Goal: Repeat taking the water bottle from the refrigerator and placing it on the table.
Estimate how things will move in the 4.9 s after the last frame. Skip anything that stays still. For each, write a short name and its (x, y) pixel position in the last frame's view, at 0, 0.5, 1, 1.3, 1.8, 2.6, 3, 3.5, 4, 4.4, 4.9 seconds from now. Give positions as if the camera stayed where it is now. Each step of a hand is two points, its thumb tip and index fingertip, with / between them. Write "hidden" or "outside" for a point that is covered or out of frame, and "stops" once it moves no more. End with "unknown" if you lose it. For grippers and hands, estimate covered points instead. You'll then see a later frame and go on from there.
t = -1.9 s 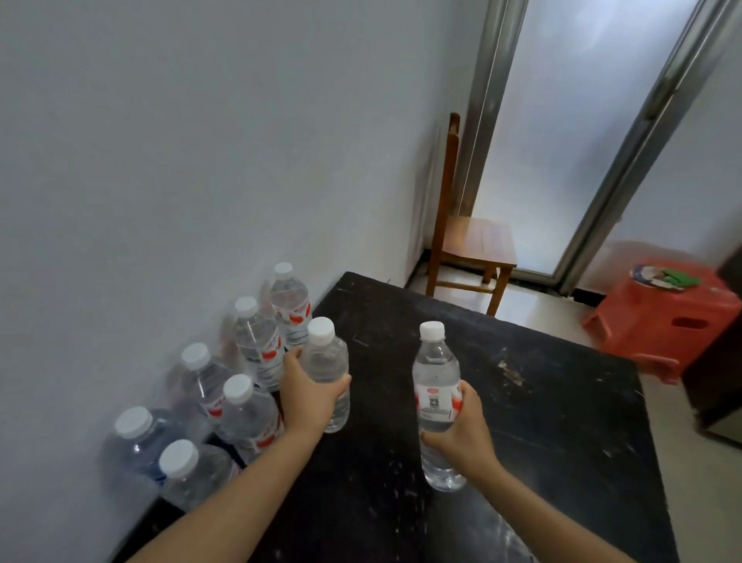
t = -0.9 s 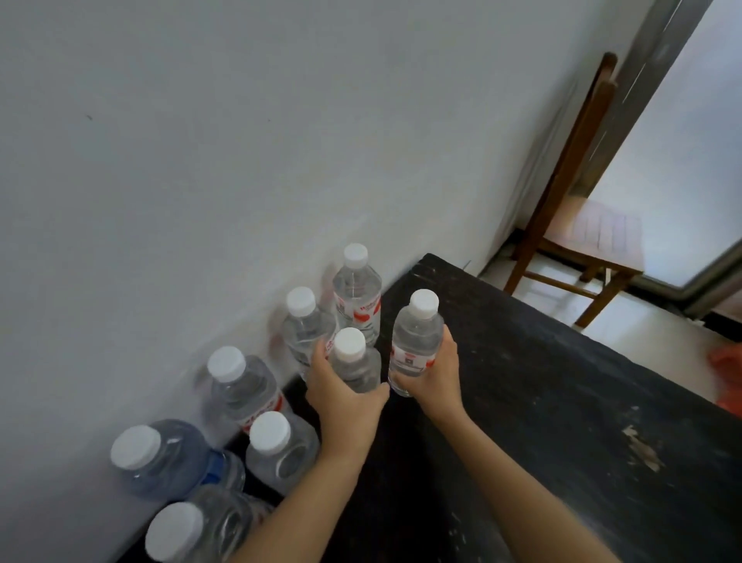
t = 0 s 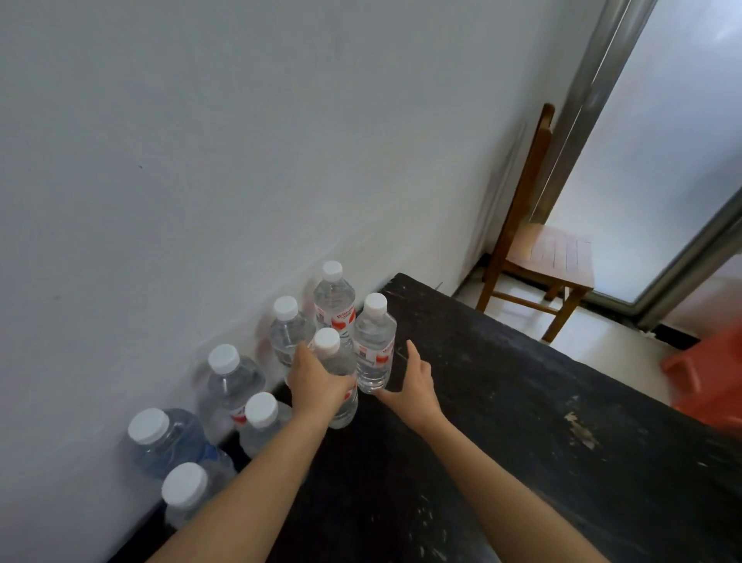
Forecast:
left hand: (356, 376)/(315, 338) (375, 443)/(359, 401) (352, 516)/(347, 448) outside unknown
right hand: (372, 389)/(409, 337) (420, 444)/(442, 380) outside/(575, 533) outside unknown

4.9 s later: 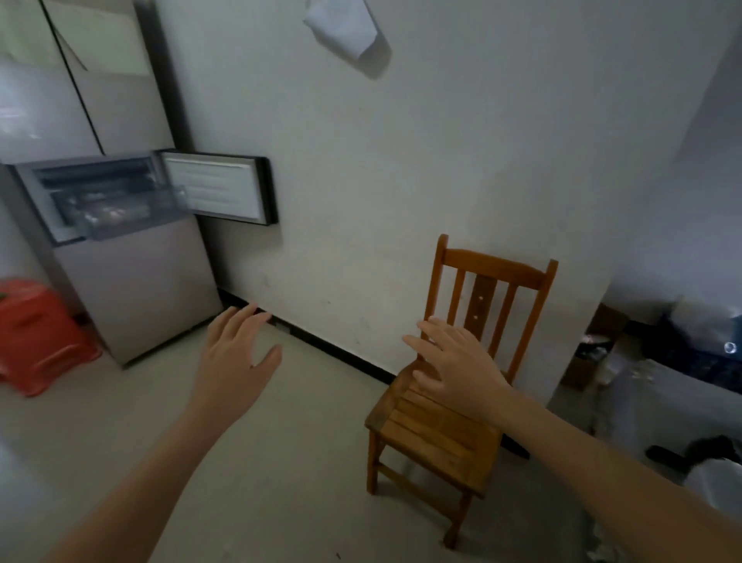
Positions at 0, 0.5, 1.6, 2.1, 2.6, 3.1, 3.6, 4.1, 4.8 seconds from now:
left hand: (279, 344)/(263, 314) (205, 284)/(191, 259) (223, 220)/(211, 208) (161, 205)/(150, 195) (138, 216)/(130, 212) (130, 198)/(123, 192) (130, 202)/(123, 199) (98, 185)/(92, 182) (99, 192)/(91, 202)
right hand: (409, 363)/(399, 324) (321, 282)/(318, 271) (300, 214)/(294, 210) (237, 201)/(232, 198) (203, 204)/(198, 200) (185, 197)/(180, 196) (177, 191)/(174, 194) (141, 172)/(136, 173) (113, 199)/(105, 196)

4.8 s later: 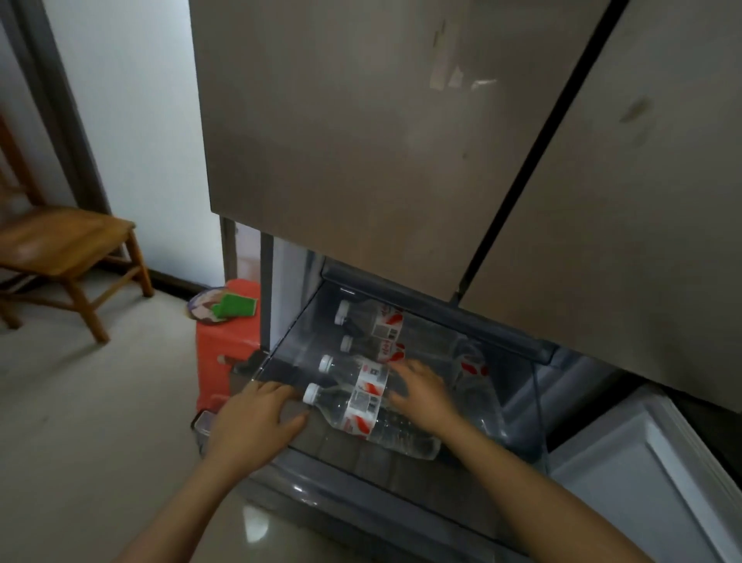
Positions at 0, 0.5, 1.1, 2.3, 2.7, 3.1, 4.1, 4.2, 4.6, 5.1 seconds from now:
clear water bottle with red and white label: (371, 420) (371, 420) (373, 426) (345, 395) (308, 399) (300, 400) (296, 360) (281, 342) (111, 274) outside
clear water bottle with red and white label: (377, 378) (371, 381) (386, 372) (478, 438) (471, 439) (467, 441) (444, 424) (437, 396) (343, 277) (146, 408)
left hand: (312, 407)/(305, 384) (306, 406)/(308, 382) (316, 402)/(317, 387) (361, 367)/(367, 344) (332, 375)/(332, 340) (320, 427)/(320, 335) (297, 377)/(271, 323) (283, 359)/(248, 301) (87, 267)/(31, 205) outside
right hand: (380, 387)/(381, 357) (359, 387)/(352, 357) (371, 385)/(372, 335) (453, 435)/(507, 379) (451, 440)/(509, 382) (448, 438)/(495, 387) (419, 434)/(458, 378) (414, 411)/(458, 347) (332, 290)/(392, 207) (133, 413)/(150, 312)

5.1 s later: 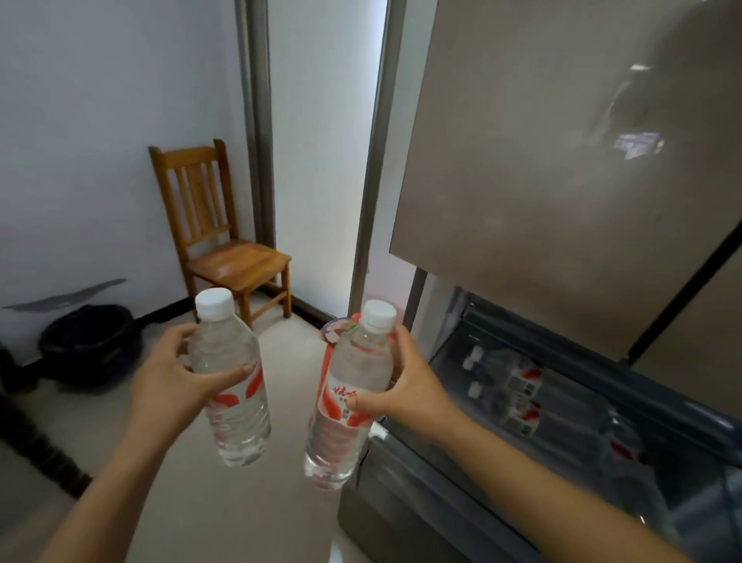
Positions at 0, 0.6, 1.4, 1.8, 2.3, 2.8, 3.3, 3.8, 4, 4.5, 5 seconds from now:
clear water bottle with red and white label: (231, 380) (134, 481) outside hidden hidden hidden hidden hidden hidden hidden hidden
clear water bottle with red and white label: (351, 395) (314, 419) outside hidden hidden hidden hidden hidden hidden hidden hidden
left hand: (253, 367)/(214, 325) (157, 474)/(93, 439) outside unknown
right hand: (342, 397)/(362, 322) (305, 428)/(310, 355) outside unknown

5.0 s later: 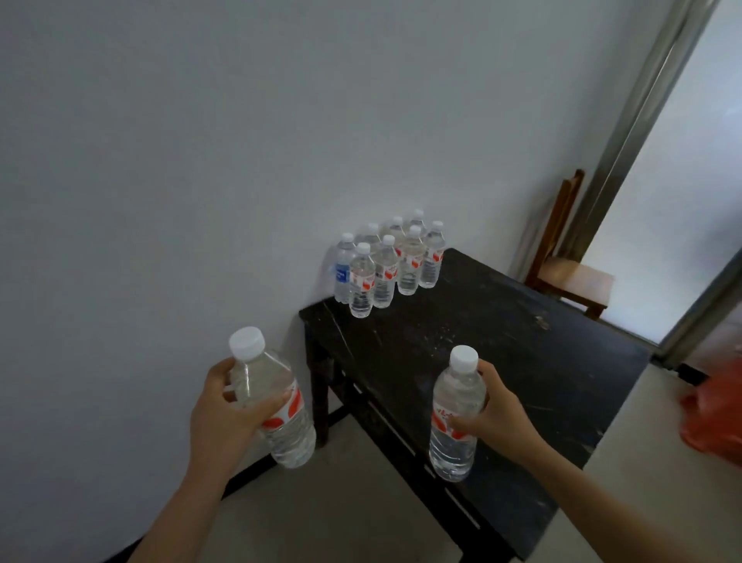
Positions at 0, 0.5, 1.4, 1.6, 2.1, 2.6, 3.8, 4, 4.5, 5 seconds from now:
clear water bottle with red and white label: (275, 400) (320, 364) (378, 310) (383, 304) stops
clear water bottle with red and white label: (457, 416) (468, 413) (464, 330) (463, 326) (431, 282) (407, 278) stops
left hand: (287, 393)/(250, 358) (332, 354)/(308, 329) (393, 305)/(376, 285) (399, 299)/(380, 283) (396, 296)/(372, 282) (397, 295)/(371, 281) (345, 309)/(325, 295) (319, 319)/(305, 310) (308, 306)/(297, 312) (330, 276)/(337, 269)
right hand: (442, 420)/(460, 362) (455, 417)/(479, 366) (454, 336)/(473, 305) (452, 332)/(471, 301) (420, 285)/(437, 264) (398, 280)/(412, 262) (421, 317)/(434, 297) (407, 324)/(411, 305) (399, 304)/(397, 283) (401, 311)/(419, 295)

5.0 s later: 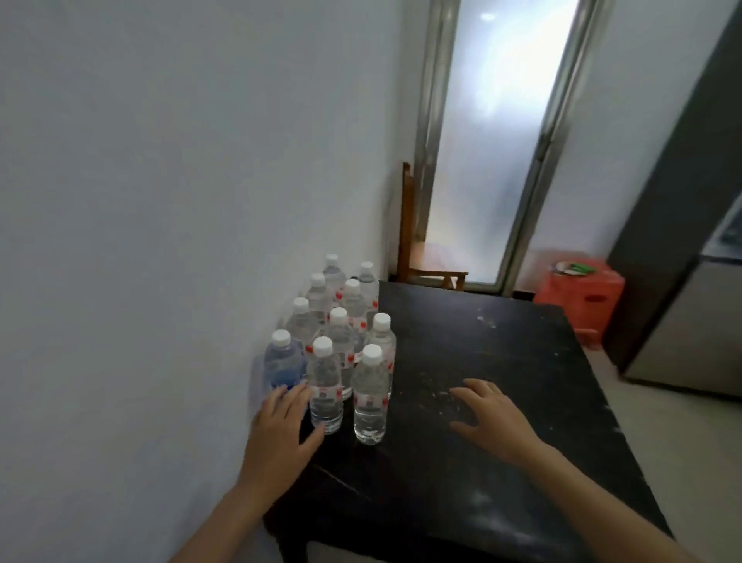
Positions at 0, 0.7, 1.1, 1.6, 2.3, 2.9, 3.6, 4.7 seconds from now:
left hand: (325, 426)/(312, 400) outside/(640, 560) unknown
right hand: (447, 418)/(447, 380) outside unknown

